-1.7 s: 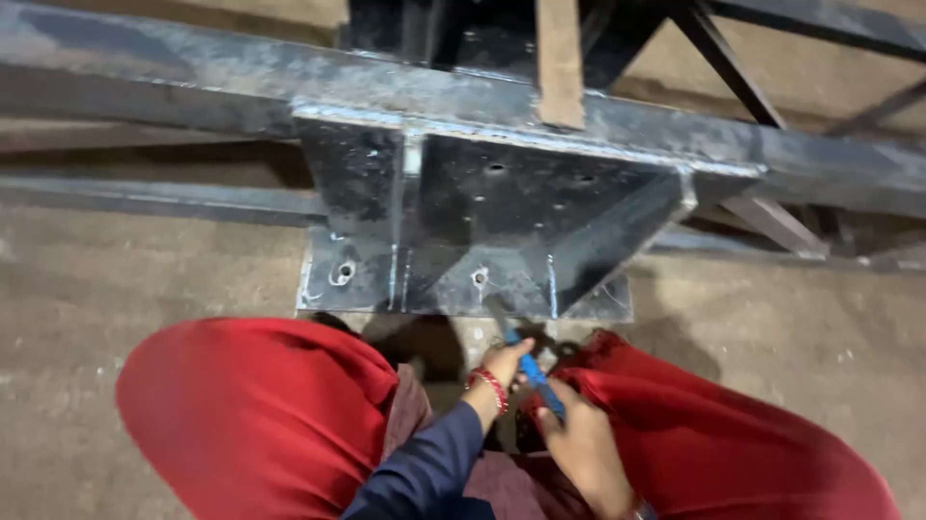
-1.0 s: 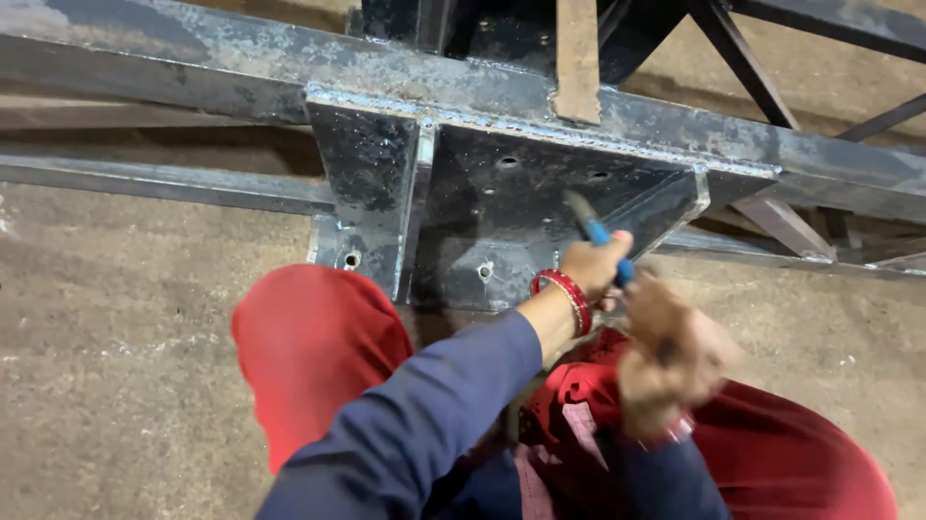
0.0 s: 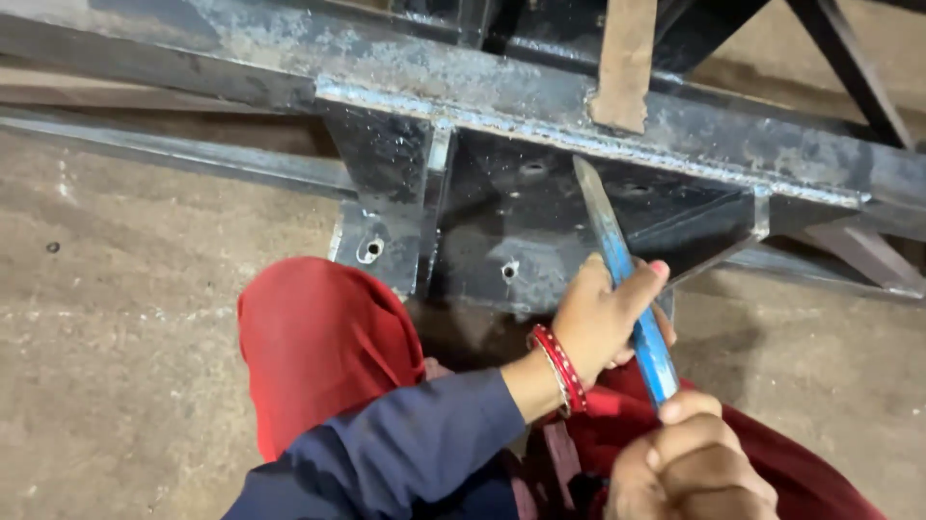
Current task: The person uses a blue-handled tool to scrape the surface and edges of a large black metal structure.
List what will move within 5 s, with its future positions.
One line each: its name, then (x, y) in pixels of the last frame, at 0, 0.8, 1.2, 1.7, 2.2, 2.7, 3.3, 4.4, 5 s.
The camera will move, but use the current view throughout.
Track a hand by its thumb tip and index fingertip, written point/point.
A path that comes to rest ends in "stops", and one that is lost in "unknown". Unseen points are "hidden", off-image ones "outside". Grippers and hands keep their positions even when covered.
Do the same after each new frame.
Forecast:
blue metal chisel: (642, 326) (597, 343) (587, 337) (577, 321) (595, 320) (613, 338) (626, 322) (622, 330) (643, 331)
left hand: (644, 273)/(633, 293) (612, 305)/(609, 300) (600, 295)/(599, 313) (598, 284)/(597, 304) (601, 288)/(598, 308) (614, 303)/(612, 313) (626, 292)/(622, 295) (612, 297)/(609, 313) (642, 296)/(634, 314)
right hand: (658, 429)/(676, 478) (626, 507)/(609, 486) (617, 464)/(586, 457) (618, 403)/(590, 412) (639, 415)/(596, 418) (645, 468)/(604, 456) (675, 413)/(633, 413) (670, 419)/(631, 428) (695, 395)/(689, 357)

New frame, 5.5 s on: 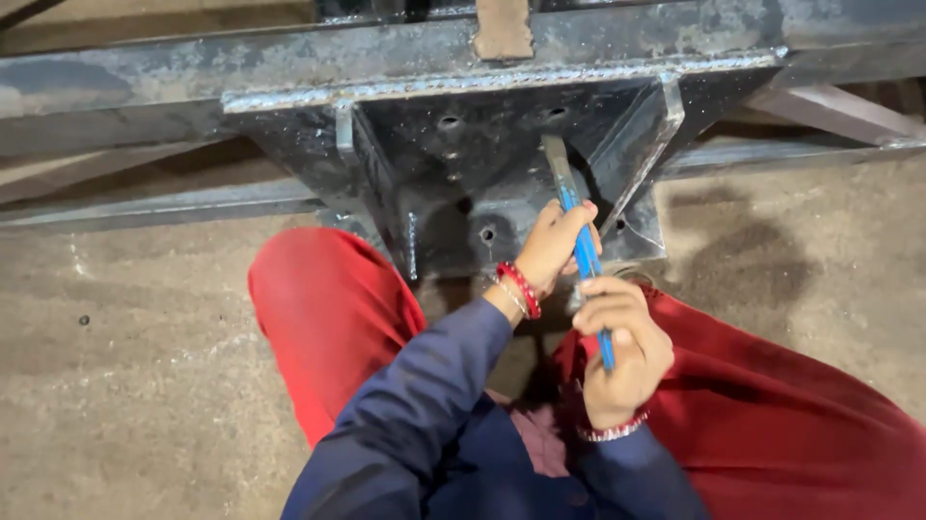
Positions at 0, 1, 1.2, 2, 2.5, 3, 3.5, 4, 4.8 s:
blue metal chisel: (584, 247) (593, 232) (553, 237) (520, 250) (515, 235) (506, 244) (507, 246) (512, 248) (525, 243)
left hand: (584, 211)/(587, 230) (575, 191)/(580, 206) (550, 186)/(560, 203) (514, 170)/(536, 197) (514, 168)/(520, 193) (508, 166)/(520, 195) (508, 166)/(520, 198) (513, 174)/(518, 205) (509, 195)/(511, 209)
right hand: (620, 322)/(589, 324) (677, 341)/(628, 350) (615, 301)/(587, 319) (523, 371)/(515, 375) (535, 345)/(529, 362) (538, 361)/(515, 370) (521, 368)/(510, 374) (540, 339)/(531, 341) (622, 337)/(576, 347)

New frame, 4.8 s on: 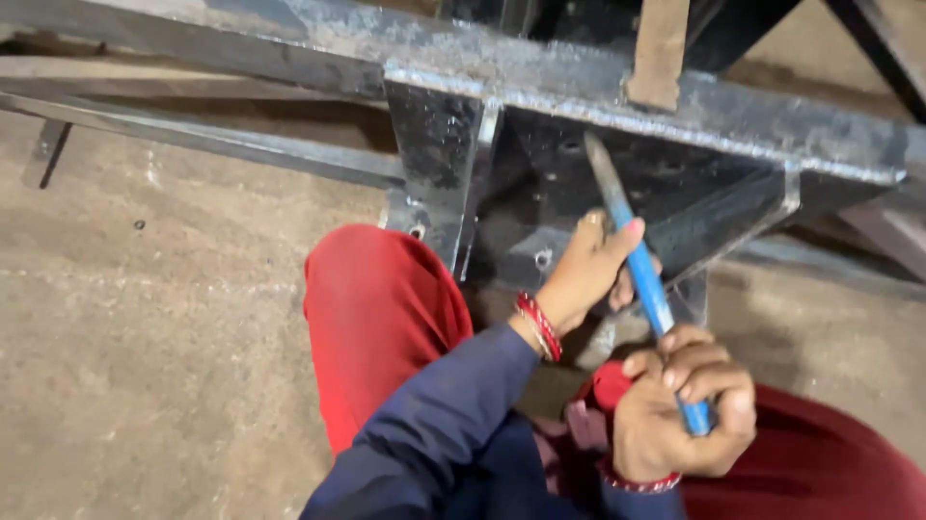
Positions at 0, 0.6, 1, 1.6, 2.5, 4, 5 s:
blue metal chisel: (644, 277) (606, 228) (621, 215) (618, 183) (679, 200) (627, 204) (625, 209)
left hand: (631, 227)/(623, 241) (602, 176)/(605, 215) (604, 154)/(608, 189) (597, 136)/(593, 164) (647, 149)/(647, 167) (602, 157)/(614, 185) (601, 156)/(607, 186)
right hand: (741, 393)/(684, 390) (699, 340)/(640, 330) (772, 366)/(675, 355) (804, 271)/(725, 280) (833, 298)/(755, 306) (793, 306)/(705, 301) (809, 314)/(718, 307)

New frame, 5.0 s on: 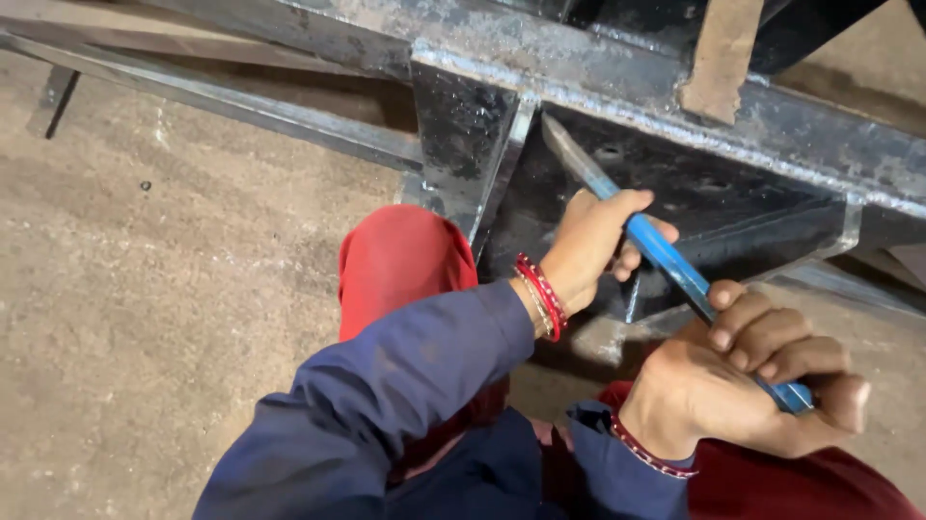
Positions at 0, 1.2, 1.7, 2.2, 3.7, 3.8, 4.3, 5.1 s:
blue metal chisel: (664, 256) (631, 251) (646, 263) (589, 264) (628, 274) (626, 265) (650, 305) (600, 296)
left hand: (644, 191)/(646, 224) (624, 167)/(629, 211) (649, 210)/(634, 234) (612, 233)/(605, 246) (642, 235)/(639, 250) (651, 241)/(647, 255) (654, 273)/(650, 289) (610, 261)/(609, 273)
right hand: (868, 418)/(757, 387) (787, 381)/(703, 366) (799, 431)/(719, 395) (625, 390)/(598, 370) (693, 377)/(651, 361) (698, 352)/(658, 338) (699, 427)/(659, 403) (627, 397)/(590, 387)

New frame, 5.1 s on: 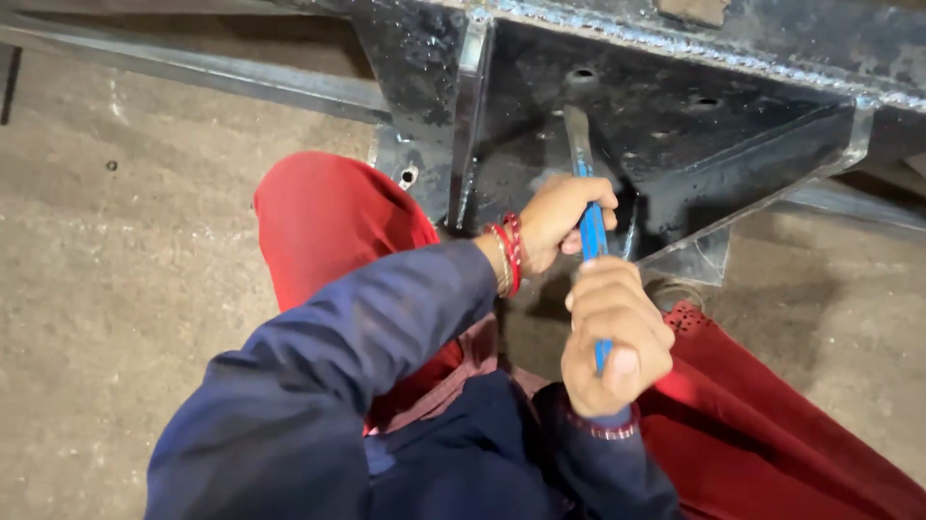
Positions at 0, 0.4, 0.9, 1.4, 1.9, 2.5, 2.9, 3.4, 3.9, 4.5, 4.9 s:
blue metal chisel: (592, 231) (584, 220) (555, 215) (569, 226) (542, 210) (549, 228) (532, 225) (539, 228) (553, 231) (559, 223) (548, 227)
left hand: (604, 192)/(604, 206) (591, 176)/(589, 192) (569, 187)/(566, 200) (571, 196)/(568, 210) (559, 193)/(556, 206) (569, 233)/(567, 240) (550, 227)/(551, 235) (557, 227)/(552, 241) (571, 232)/(555, 239) (569, 225)/(557, 238) (558, 228)/(547, 247)
right hand: (622, 342)/(583, 333) (663, 314)/(613, 309) (616, 268)/(574, 279) (619, 319)/(575, 316) (572, 274)/(542, 277) (548, 269)/(553, 271) (521, 268)/(524, 271) (530, 279)/(533, 268) (530, 267)/(535, 260) (545, 279)/(549, 270) (538, 280)/(540, 268)

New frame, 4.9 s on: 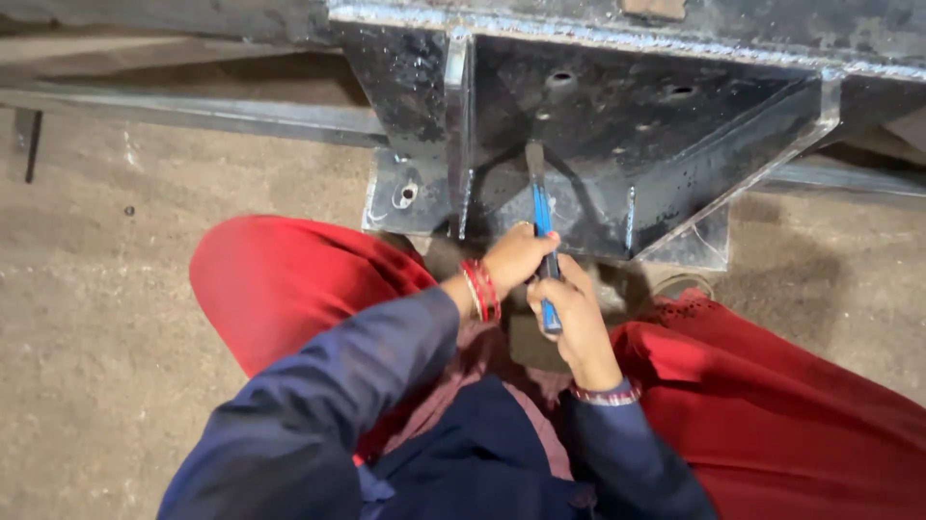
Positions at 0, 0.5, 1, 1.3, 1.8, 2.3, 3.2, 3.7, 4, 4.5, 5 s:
blue metal chisel: (544, 235) (541, 238) (552, 242) (534, 245) (523, 246) (518, 250) (508, 238) (519, 236) (507, 249) (511, 246) (519, 250)
left hand: (555, 235)/(546, 255) (556, 231)/(547, 245) (562, 240)/(547, 250) (545, 238)/(537, 246) (528, 235)/(522, 243) (524, 239)/(522, 246) (521, 235)/(515, 247) (530, 244)/(535, 261) (534, 250)/(533, 251) (525, 254)/(528, 262) (521, 253)/(530, 264)
right hand: (539, 287)/(539, 276) (532, 275)/(535, 269) (545, 287)/(546, 281) (537, 285)/(537, 289) (526, 284)/(526, 276) (513, 295)/(520, 284) (523, 263)/(517, 271) (536, 257)/(528, 258) (527, 262)/(518, 253) (526, 274)/(521, 262) (524, 275)/(524, 256)

